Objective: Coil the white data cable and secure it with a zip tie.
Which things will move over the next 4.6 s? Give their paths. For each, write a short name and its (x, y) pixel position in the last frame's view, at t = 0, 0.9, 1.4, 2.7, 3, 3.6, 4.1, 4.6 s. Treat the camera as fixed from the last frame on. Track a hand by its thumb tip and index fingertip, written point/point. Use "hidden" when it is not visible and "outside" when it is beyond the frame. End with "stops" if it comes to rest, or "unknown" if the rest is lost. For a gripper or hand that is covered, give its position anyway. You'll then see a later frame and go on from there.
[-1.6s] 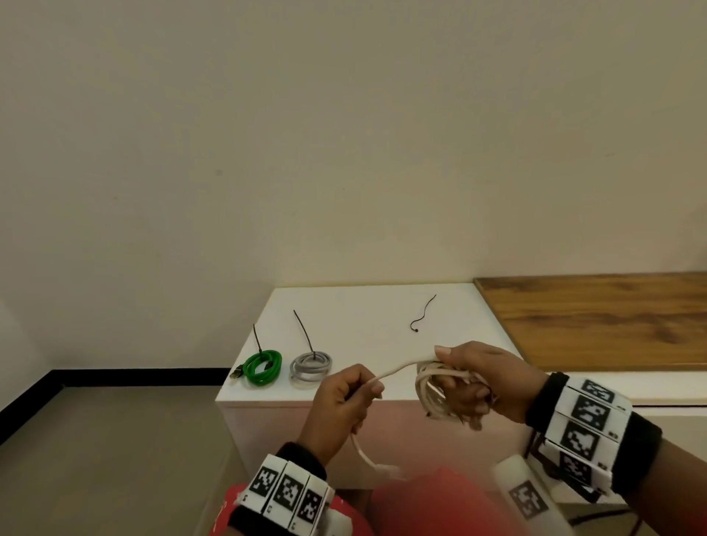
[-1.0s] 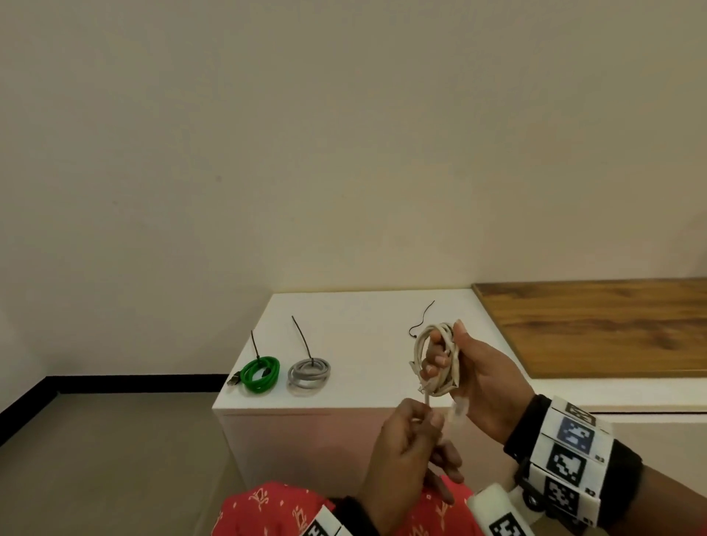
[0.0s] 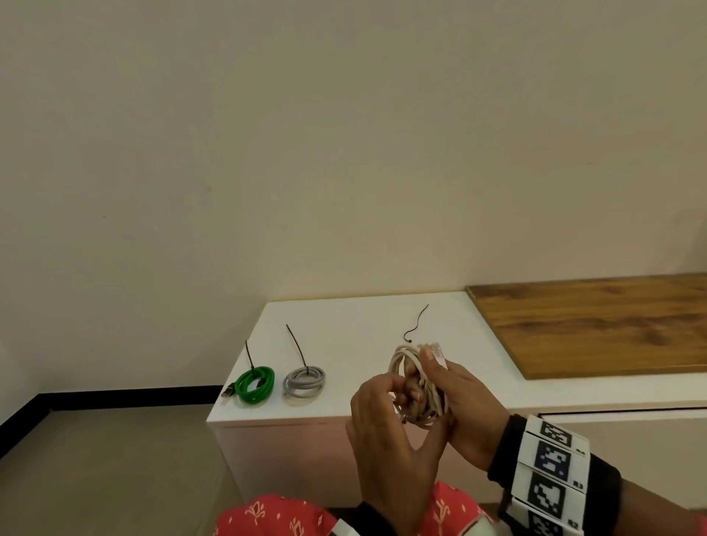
white data cable: (419, 385) (399, 385) (397, 408) (407, 413) (406, 425) (373, 360) (364, 354) (372, 356)
black zip tie: (416, 323) (416, 323) (416, 323) (416, 323) (416, 323) (416, 323) (410, 332) (401, 364)
left hand: (457, 419)/(419, 383) (415, 416)/(406, 394) (380, 391)/(399, 387) (409, 406)/(412, 402) (399, 386)/(405, 407) (364, 340)/(368, 351) (355, 337)/(359, 350) (367, 339)/(364, 349)
right hand: (423, 347)/(404, 376) (402, 365)/(388, 389) (400, 392)/(395, 382) (415, 382)/(410, 399) (411, 392)/(408, 405) (385, 336)/(382, 347) (411, 328)/(412, 325) (380, 352)/(386, 355)

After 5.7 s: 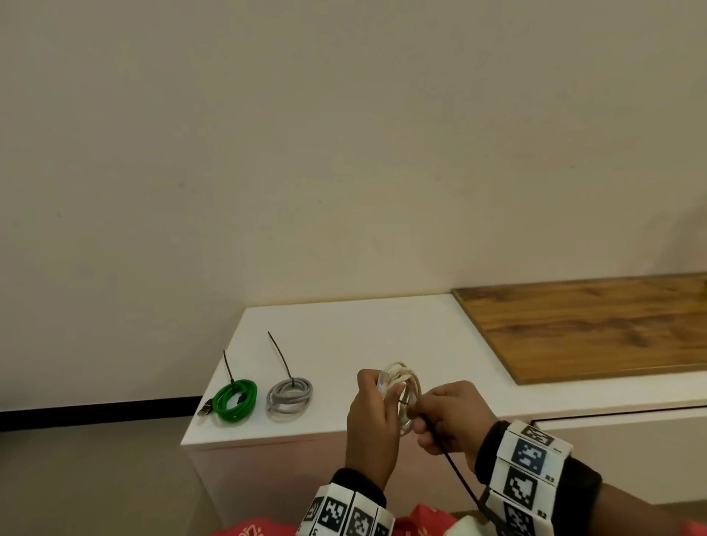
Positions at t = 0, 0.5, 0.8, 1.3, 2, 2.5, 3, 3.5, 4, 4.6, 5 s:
white data cable: (402, 392) (409, 398) (415, 397) (422, 400) (385, 402) (414, 399) (402, 391) (399, 386) (399, 419) (410, 417) (413, 418)
black zip tie: (440, 443) (463, 446) (471, 466) (441, 445) (404, 420) (462, 474) (427, 458) (432, 446) (427, 405) (425, 430) (427, 430)
left hand: (399, 379)/(395, 388) (416, 390)/(400, 390) (413, 385)/(405, 394) (428, 411)/(411, 394) (379, 373)/(368, 378) (422, 400)/(406, 404) (409, 390)/(392, 367) (396, 386)/(395, 387) (398, 387)/(393, 387) (409, 387)/(403, 384) (415, 390)/(410, 383)
right hand: (414, 409)/(411, 420) (427, 414)/(430, 426) (417, 417)/(434, 421) (424, 428)/(433, 441) (421, 430)/(425, 440) (416, 421)/(415, 434) (411, 416)/(402, 410) (404, 406)/(388, 401) (404, 409)/(400, 411) (417, 406)/(424, 421) (419, 405)/(426, 419)

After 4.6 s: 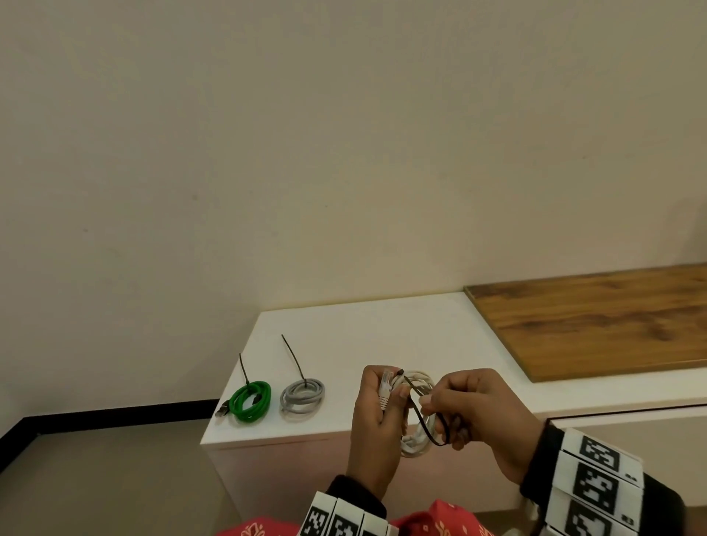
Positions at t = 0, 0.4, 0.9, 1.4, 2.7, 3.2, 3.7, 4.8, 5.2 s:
white data cable: (412, 413) (414, 414) (428, 434) (452, 438) (458, 465) (427, 469) (437, 462) (366, 382) (367, 384)
black zip tie: (425, 425) (427, 425) (435, 427) (455, 418) (444, 348) (393, 367) (438, 343) (347, 329) (355, 334)
left hand: (409, 384)/(405, 381) (415, 386)/(412, 380) (428, 395)/(425, 406) (455, 406)/(441, 414) (467, 425)/(450, 437) (416, 425)/(419, 422) (439, 414)/(428, 431) (352, 389)/(362, 365) (356, 373)/(357, 365)
right hand: (419, 402)/(424, 417) (421, 401)/(427, 415) (421, 390)/(438, 385) (440, 375)/(454, 381) (440, 368)/(450, 379) (406, 404)/(423, 419) (430, 369)/(442, 380) (375, 372)/(382, 370) (375, 370)/(381, 374)

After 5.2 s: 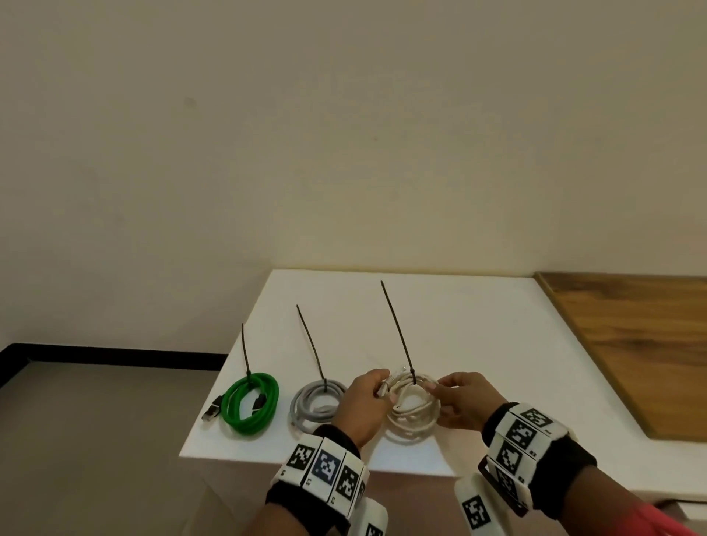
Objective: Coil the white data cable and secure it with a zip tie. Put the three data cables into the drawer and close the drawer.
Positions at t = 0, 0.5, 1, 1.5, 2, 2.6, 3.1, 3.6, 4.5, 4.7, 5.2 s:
white data cable: (411, 406) (412, 406) (412, 406) (412, 406) (412, 406) (412, 406) (412, 406) (410, 426) outside outside outside
black zip tie: (398, 328) (401, 337) (401, 337) (401, 337) (401, 337) (401, 337) (401, 337) (390, 351) (346, 501) (340, 506) (346, 516)
coiled gray data cable: (318, 404) (318, 404) (318, 404) (318, 404) (318, 404) (318, 404) (318, 404) (334, 430) outside outside outside
white drawer: (414, 503) (414, 503) (414, 503) (391, 506) outside outside outside stops
left hand: (400, 392)/(399, 375) (330, 463)/(333, 427) (230, 482)/(191, 455) (220, 460)/(196, 456) outside outside (309, 384)/(292, 404) (308, 412)/(304, 406) (298, 525)/(300, 489) (301, 518)/(307, 490) outside/(312, 508)
right hand: (424, 387)/(433, 395) (436, 484)/(449, 489) (378, 528)/(371, 482) outside/(402, 501) outside outside (449, 393)/(453, 399) (433, 407)/(434, 413) (400, 523)/(399, 519) (391, 532)/(391, 523) (390, 533)/(392, 516)

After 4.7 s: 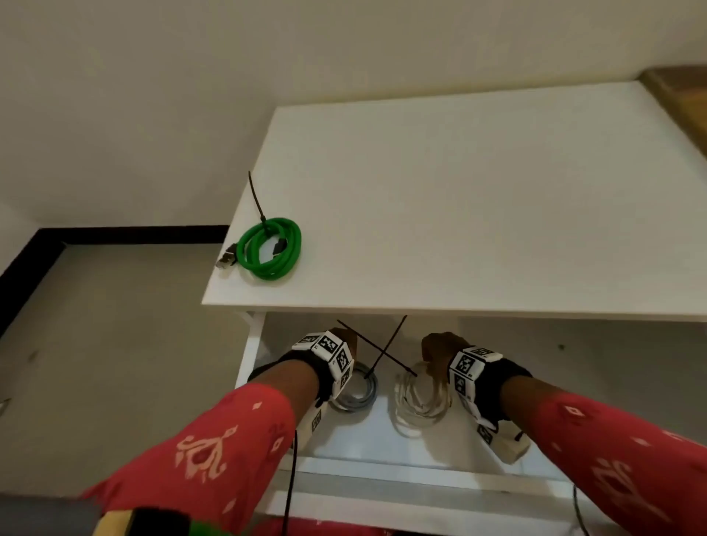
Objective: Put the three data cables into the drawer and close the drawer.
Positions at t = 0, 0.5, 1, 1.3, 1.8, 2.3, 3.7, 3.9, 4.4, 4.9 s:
white data cable: (421, 395) (416, 408) stops
coiled gray data cable: (355, 388) (360, 405) (353, 408) stops
coiled green data cable: (268, 248) (268, 248) (268, 248) (268, 248) (267, 251) (360, 316) (495, 424) stops
white drawer: (431, 453) (431, 453) (431, 453) (431, 453) (431, 453) (431, 453) (431, 453) (431, 453) (431, 453) (491, 505)
left hand: (340, 358)/(343, 336) (357, 372)/(350, 350) (369, 343)/(347, 329) (265, 271)/(257, 267) (237, 255)/(242, 255) (332, 319)/(325, 325) (430, 305)/(424, 308) (419, 297)/(413, 302) (312, 457)/(305, 476) (330, 480)/(304, 400)
right hand: (431, 368)/(430, 360) (430, 368)/(430, 355) (416, 349)/(412, 354) (318, 260)/(327, 264) (269, 245)/(295, 232) (386, 299)/(395, 288) (491, 373)/(497, 359) (495, 363)/(503, 356) (600, 495)/(583, 432) (613, 508)/(600, 411)

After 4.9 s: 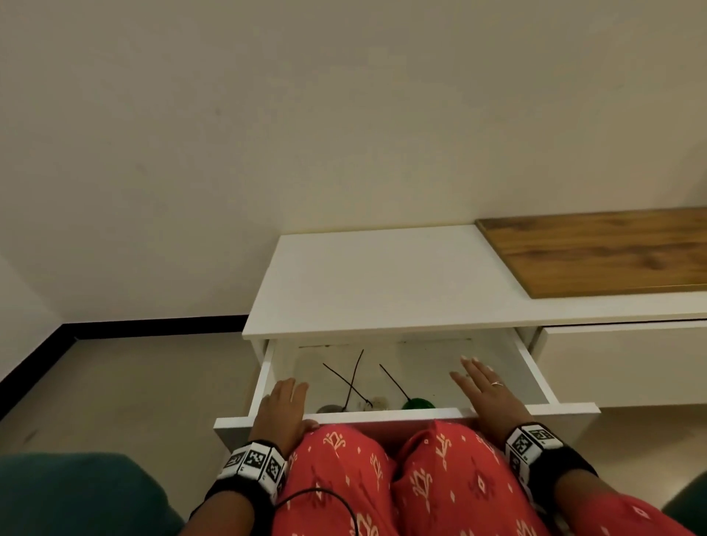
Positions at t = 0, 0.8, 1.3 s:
white drawer: (403, 418) (391, 369) (389, 361)
left hand: (319, 416)/(304, 376) (319, 391)/(309, 352) (324, 366)/(312, 318)
right hand: (462, 413)/(448, 363) (456, 369)/(441, 333) (453, 355)/(437, 310)

